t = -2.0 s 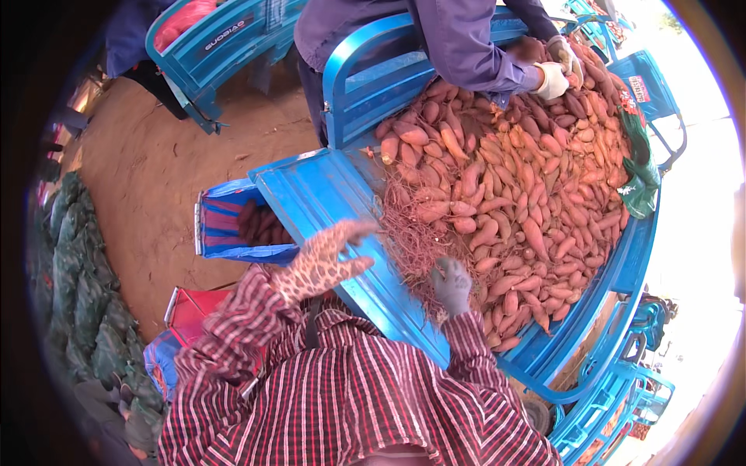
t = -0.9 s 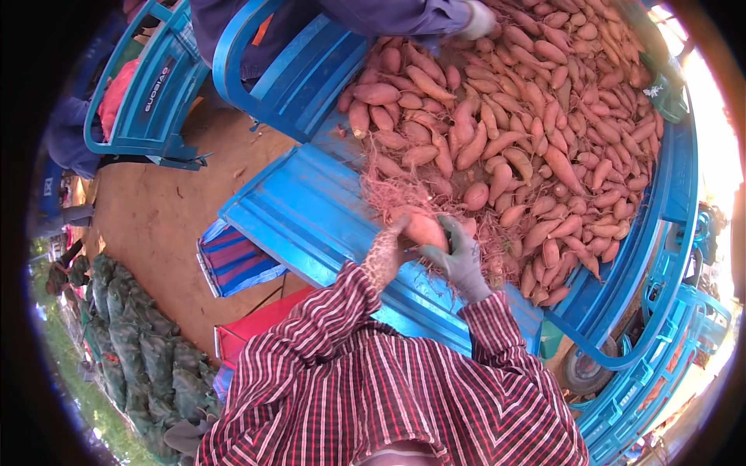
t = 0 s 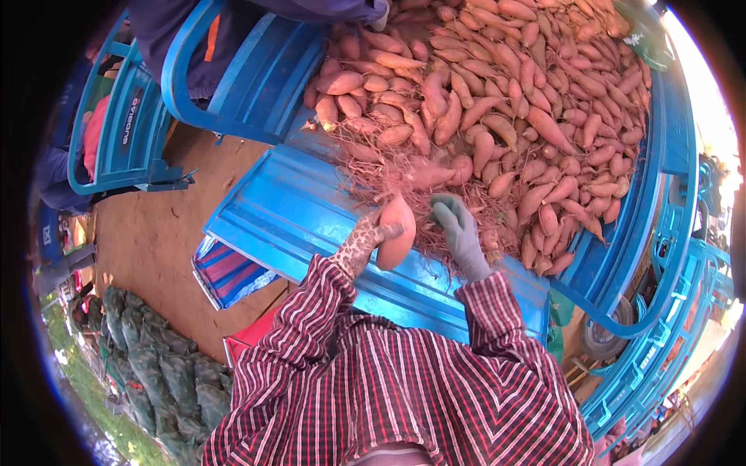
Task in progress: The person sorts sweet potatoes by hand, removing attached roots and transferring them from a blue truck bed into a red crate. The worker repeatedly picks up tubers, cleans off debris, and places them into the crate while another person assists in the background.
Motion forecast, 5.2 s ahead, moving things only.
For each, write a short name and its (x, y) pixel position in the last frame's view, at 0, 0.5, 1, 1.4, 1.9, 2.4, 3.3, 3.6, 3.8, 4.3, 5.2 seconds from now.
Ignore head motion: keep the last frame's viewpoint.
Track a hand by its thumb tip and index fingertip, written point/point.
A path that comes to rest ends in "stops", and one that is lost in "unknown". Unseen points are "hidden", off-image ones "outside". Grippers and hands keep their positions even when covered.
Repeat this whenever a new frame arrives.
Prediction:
plump sweet potato: (396, 231) (414, 261) (511, 268) (520, 416) hidden hidden hidden hidden hidden hidden hidden
large curved sweet potato: (483, 151) (483, 151) (483, 151) (483, 151) (483, 151) (483, 151) (443, 163) (435, 167) (428, 152) (437, 200) (458, 410)
thick pink sweet potato: (344, 83) (344, 83) (344, 83) (344, 83) (344, 83) (344, 83) (345, 85) (336, 92) (330, 114) (411, 180) (454, 422)
blunt-ended sweet potato: (326, 111) (326, 111) (326, 111) (326, 111) (326, 111) (326, 111) (329, 141) (330, 150) (330, 157) (324, 145) (324, 145)
left hand: (404, 225)/(403, 208) (405, 280)/(405, 244) (453, 276)/(453, 250) (366, 309)/(381, 280) (379, 309)/(389, 280) (396, 294)/(396, 265) (336, 108)/(329, 92) (334, 112)/(325, 93) (337, 125)/(323, 111) (412, 191)/(401, 165) (375, 296)/(388, 274)
right hand: (432, 215)/(433, 205) (435, 214)/(445, 206) (496, 267)/(491, 234) (536, 383)/(532, 380) (516, 393)/(518, 398) (482, 151)/(491, 137) (446, 160)/(445, 138) (427, 174)/(432, 147) (420, 159)/(431, 139) (463, 178)/(422, 170) (474, 398)/(467, 402)

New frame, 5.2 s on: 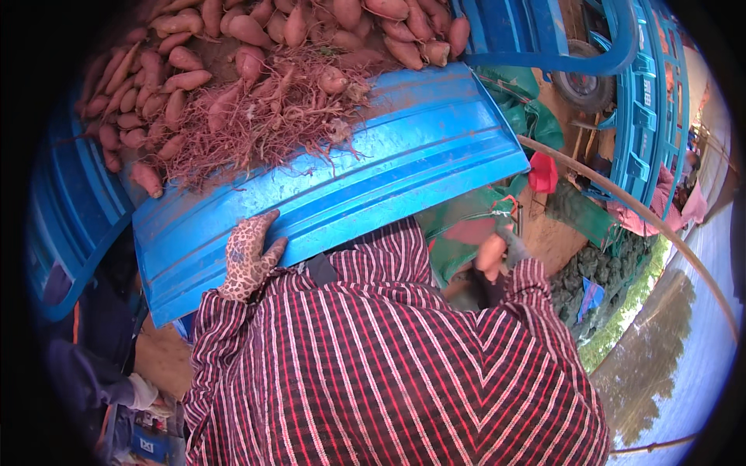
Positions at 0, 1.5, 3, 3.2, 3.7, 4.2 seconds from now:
blunt-ended sweet potato: (146, 178) (169, 217) (514, 145) (538, 233) hidden hidden
long tapered sweet potato: hidden (158, 61) (214, 79) (214, 79) (214, 79) (202, 82)
left hand: (283, 243)/(275, 213) (159, 225)/(166, 205) (258, 187)/(253, 166) (275, 200)/(272, 178) (264, 175)/(255, 156) (271, 144)/(257, 129)
right hand: (496, 232)/(493, 240) (159, 86)/(155, 61) (530, 136)/(495, 110) (538, 213)/(524, 202) (489, 242)/(486, 237) (218, 86)/(223, 61)

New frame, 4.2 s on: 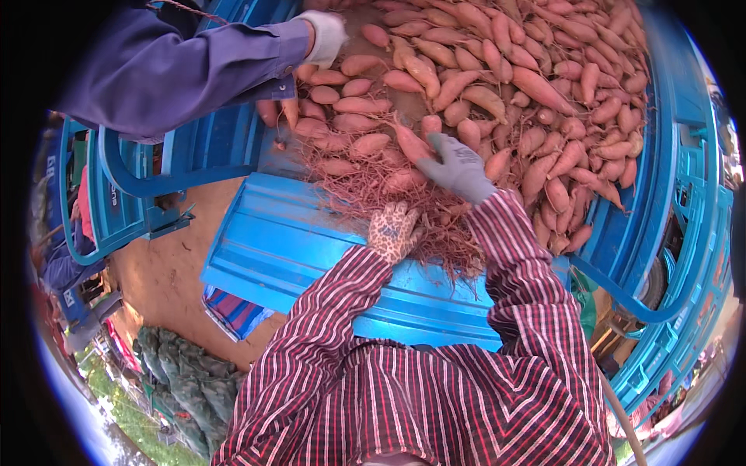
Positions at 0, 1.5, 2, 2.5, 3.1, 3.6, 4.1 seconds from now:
long tapered sweet potato: (411, 143) (339, 245) (358, 251) (324, 264) (247, 316) hidden hidden
small tapered sweet potato: (402, 181) (413, 188) (394, 240) (348, 263) (249, 294) hidden hidden
left hand: (419, 231)/(415, 211) (332, 242)/(357, 227) (327, 233)/(370, 222) (290, 254)/(326, 227) (225, 328)/(233, 303) (296, 381)/(299, 374) (261, 326)/(254, 314)
right hand: (422, 160)/(433, 140) (418, 200)/(423, 174) (406, 240)/(396, 215) (380, 253)/(370, 236) (382, 243)/(367, 232) (424, 234)/(419, 221) (417, 127)/(430, 111)

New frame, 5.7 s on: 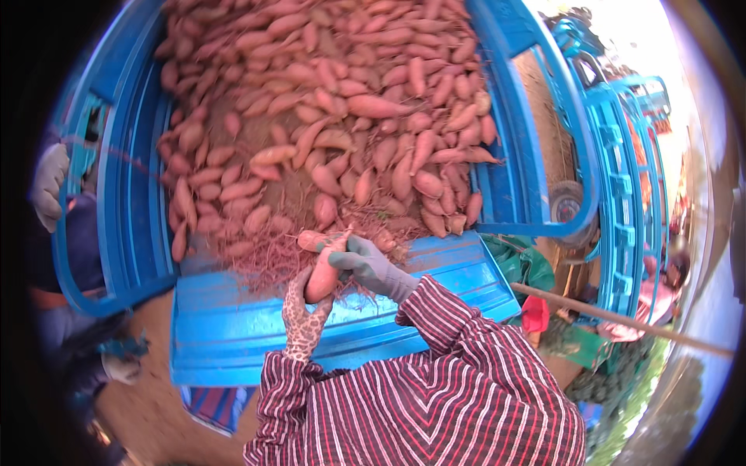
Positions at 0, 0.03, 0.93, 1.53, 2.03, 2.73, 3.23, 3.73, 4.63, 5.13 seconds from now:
pointed sweet potato with cut end: (312, 241) (314, 236) (303, 201) (302, 212) (290, 293) (280, 276) (274, 315) (282, 316) (249, 385) (258, 439)
teardrop sweet potato: (325, 181) (325, 181) (325, 181) (325, 181) (325, 181) (287, 238) (285, 300) (288, 296) (246, 369) (254, 425)
round sweet potato with tail: (325, 210) (325, 210) (325, 210) (325, 210) (325, 210) (325, 210) (311, 207) (323, 237) (328, 272) (330, 264)
left hand: (330, 296)/(309, 269) (332, 298)/(313, 268) (339, 315)/(328, 292) (296, 282)/(293, 272) (270, 287)/(279, 276) (243, 273)/(270, 251) (241, 310)/(266, 287) (249, 305)/(273, 284) (220, 385)/(230, 357) (243, 443)/(248, 428)
right hand: (332, 255)/(324, 248) (343, 248)/(331, 241) (483, 168)/(483, 151) (306, 225)/(302, 194) (320, 197)/(324, 172) (288, 247)/(281, 211) (306, 219)/(312, 188) (326, 218)/(304, 218) (313, 254)/(304, 265) (312, 247)/(304, 263)

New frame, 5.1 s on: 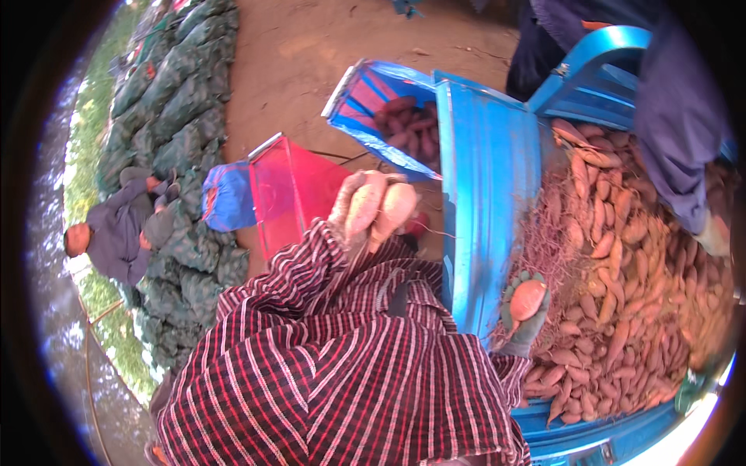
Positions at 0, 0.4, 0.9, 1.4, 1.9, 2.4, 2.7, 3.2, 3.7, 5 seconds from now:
round sweet potato with tail: (527, 299) (528, 294) (530, 275) (550, 277) (527, 265) (550, 229) (535, 255) (526, 268) (531, 269) (378, 174)
oval sweet potato: (574, 233) (574, 233) (574, 233) (574, 233) (574, 233) (574, 233) (572, 227) (565, 237) (570, 237) (383, 127)
small egg-shaped sweet potato: hidden hidden hidden hidden (593, 272) (593, 272) (593, 272) (593, 272) hidden (537, 319)
left hand: (350, 176)/(387, 198) (261, 205)/(265, 208) (524, 281)/(527, 244) (529, 267)/(542, 240) (513, 229)/(512, 226) (524, 220)/(540, 203) (523, 229)/(523, 216) (538, 250)/(533, 239) (534, 251)/(534, 244) (346, 131)/(372, 130)
right hand: (549, 291)/(535, 276) (548, 283)/(534, 268) (545, 268)/(536, 252) (543, 286)/(542, 275) (488, 284)/(500, 283) (474, 303)/(483, 293) (555, 240)/(569, 235) (529, 293)/(539, 281) (558, 243)/(581, 236) (570, 307)/(561, 285)

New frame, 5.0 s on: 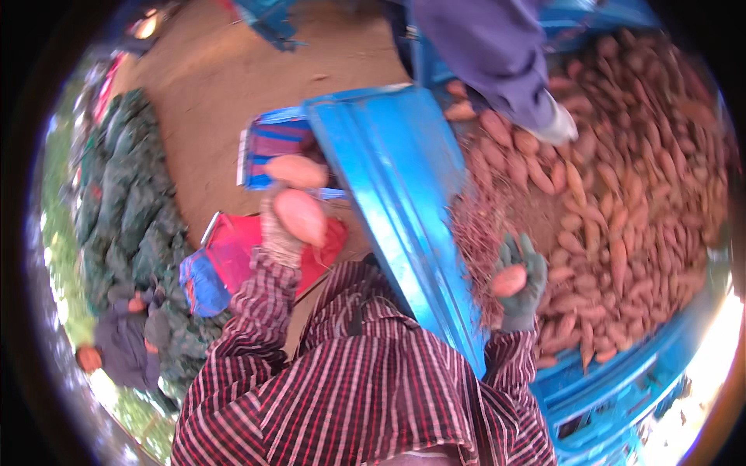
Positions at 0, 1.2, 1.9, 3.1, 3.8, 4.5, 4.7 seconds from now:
small egg-shaped sweet potato: (508, 281) (461, 256) (482, 248) (483, 255) (395, 252) hidden hidden
long bent sweet potato: (587, 180) (587, 180) (541, 219) (553, 224) (421, 172) hidden hidden
long orange sweet potato: (579, 184) (579, 184) (579, 184) (548, 220) (420, 189) hidden hidden
short pink sweet potato: (563, 178) (563, 178) (563, 178) (565, 238) (421, 227) hidden hidden
big round sweet potato: (587, 146) (587, 146) (587, 146) (587, 146) (587, 146) (550, 186) (543, 188)
left hand: (266, 189)/(288, 178) (463, 232)/(464, 238) (498, 222)/(493, 218) (494, 230)/(501, 228) (387, 214)/(410, 206) (280, 158)/(290, 152) (359, 165)/(363, 150)
right hand: (540, 254)/(522, 238) (534, 179)/(541, 167) (498, 251)/(515, 225) (569, 253)/(562, 214) (416, 248)/(422, 201) (539, 194)/(555, 173) (537, 197)/(545, 169)

